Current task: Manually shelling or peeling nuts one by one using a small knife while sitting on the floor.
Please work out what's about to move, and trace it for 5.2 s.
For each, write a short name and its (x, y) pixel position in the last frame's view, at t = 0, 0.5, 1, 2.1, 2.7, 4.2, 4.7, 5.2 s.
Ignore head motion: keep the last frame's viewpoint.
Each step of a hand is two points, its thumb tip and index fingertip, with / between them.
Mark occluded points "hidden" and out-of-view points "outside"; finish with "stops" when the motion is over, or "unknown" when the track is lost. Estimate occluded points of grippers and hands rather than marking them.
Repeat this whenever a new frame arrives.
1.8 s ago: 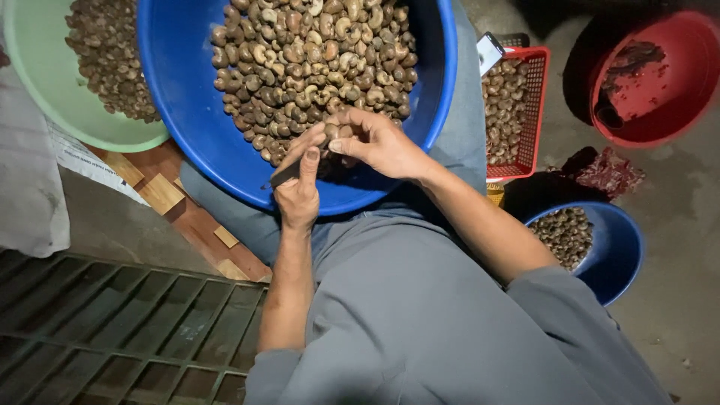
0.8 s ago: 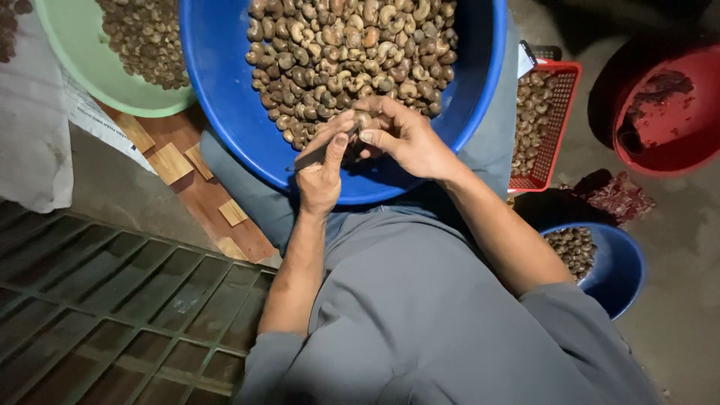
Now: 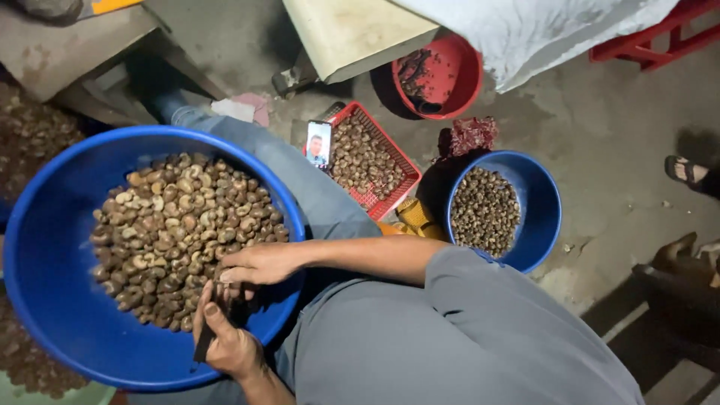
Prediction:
small dark knife: (206, 335) (213, 320) (218, 330) (207, 347) (199, 334) (201, 317) (218, 290) (221, 305)
left hand: (210, 304)/(213, 287) (217, 297)/(224, 279) (221, 302)/(225, 286) (213, 316)/(219, 299) (210, 305)/(214, 289) (213, 292)/(218, 277) (218, 279)/(220, 266) (226, 285)/(226, 274)
right hand: (229, 278)/(235, 285) (234, 269)/(235, 277) (241, 280)/(237, 282) (478, 214)/(488, 198) (357, 154)/(351, 120) unknown

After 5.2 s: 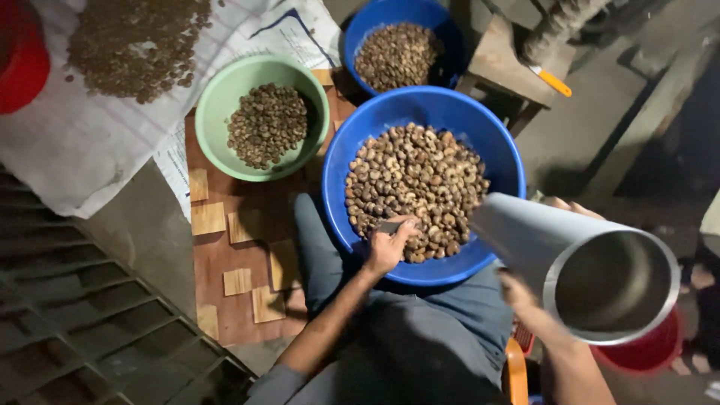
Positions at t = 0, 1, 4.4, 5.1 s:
tall metal tumbler: (568, 261) (541, 273) hidden hidden
right hand: (560, 285)/(522, 271) (637, 384)/(675, 342) (499, 225)/(510, 200) (435, 196)/(443, 191)

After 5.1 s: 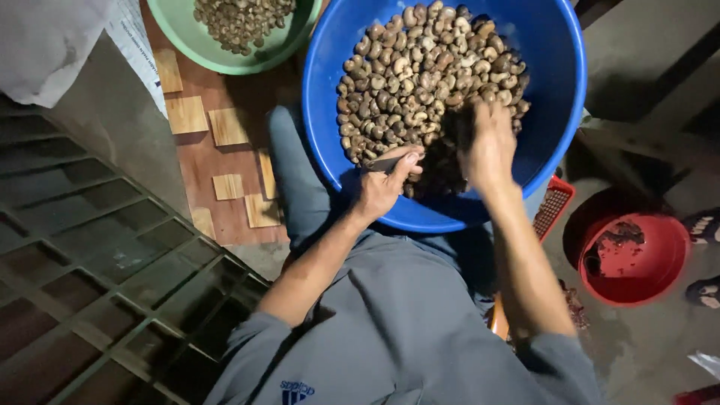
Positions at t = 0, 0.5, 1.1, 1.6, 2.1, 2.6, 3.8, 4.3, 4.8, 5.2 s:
right hand: (459, 123)/(469, 117) (419, 167)/(424, 156) (417, 170)/(428, 156) (429, 162)/(426, 152) (436, 156)/(425, 149) (430, 161)/(429, 145) (426, 167)/(432, 146) (423, 168)/(433, 145) (564, 206)/(557, 206) (526, 321)/(530, 324)

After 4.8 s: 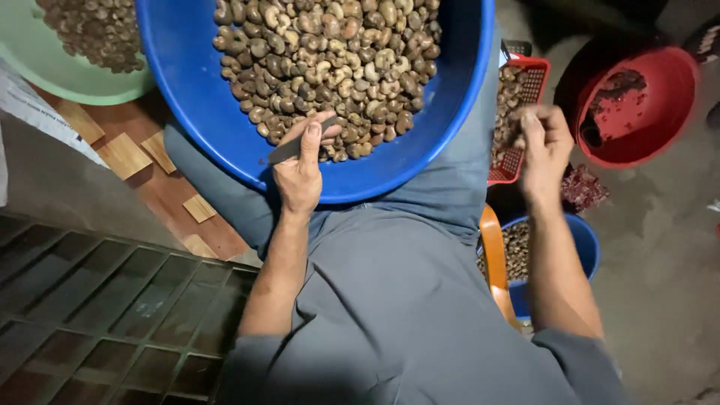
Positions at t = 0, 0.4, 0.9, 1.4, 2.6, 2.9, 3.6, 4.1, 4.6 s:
small dark knife: (292, 146) (297, 140) (297, 140) (297, 142) (293, 156) (289, 156) (294, 157) (299, 161) (301, 160)
left hand: (314, 124)/(331, 111) (317, 121)/(330, 108) (318, 124)/(331, 111) (318, 127)/(329, 111) (325, 131)/(334, 117) (316, 129)/(330, 113) (323, 130)/(334, 117) (329, 133)/(337, 116) (332, 133)/(339, 118)
right hand: (527, 118)/(522, 118) (532, 233)/(538, 235) (521, 116)/(529, 96) (386, 82)/(383, 61) (349, 127)/(355, 105) (352, 121)/(355, 102) (351, 128)/(356, 96) stops

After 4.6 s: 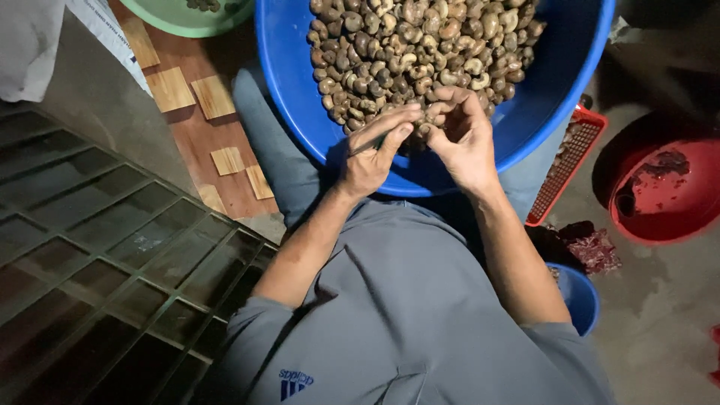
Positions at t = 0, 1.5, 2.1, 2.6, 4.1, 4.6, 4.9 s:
small dark knife: (371, 143) (361, 123) (361, 124) (366, 137) (357, 133) (365, 139) (363, 138)
left hand: (410, 125)/(421, 112) (391, 113)/(402, 101) (388, 113)/(402, 100) (405, 120)/(419, 107) (398, 117)/(414, 104) (409, 124)/(420, 112) (408, 122)/(420, 110)
right hand: (424, 126)/(438, 94) (564, 139)/(572, 115) (441, 96)/(445, 80) (433, 114)/(427, 96) (430, 120)/(428, 102) (427, 126)/(429, 98) (428, 126)/(431, 97)

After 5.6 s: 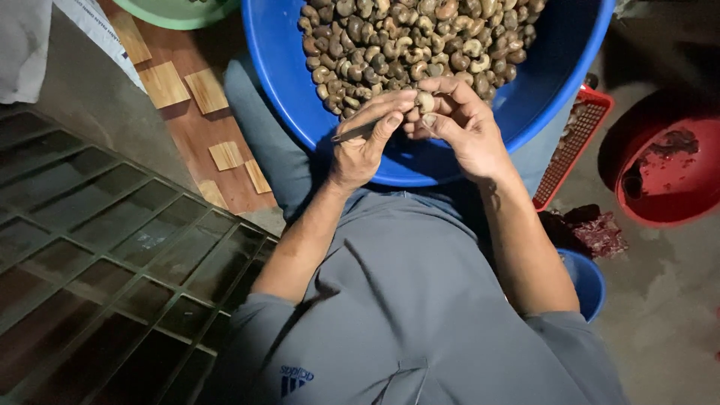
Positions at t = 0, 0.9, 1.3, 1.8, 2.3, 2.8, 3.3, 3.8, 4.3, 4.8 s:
right hand: (427, 116)/(424, 83) (424, 116)/(423, 86) (412, 124)/(418, 95) (415, 118)/(424, 88) stops

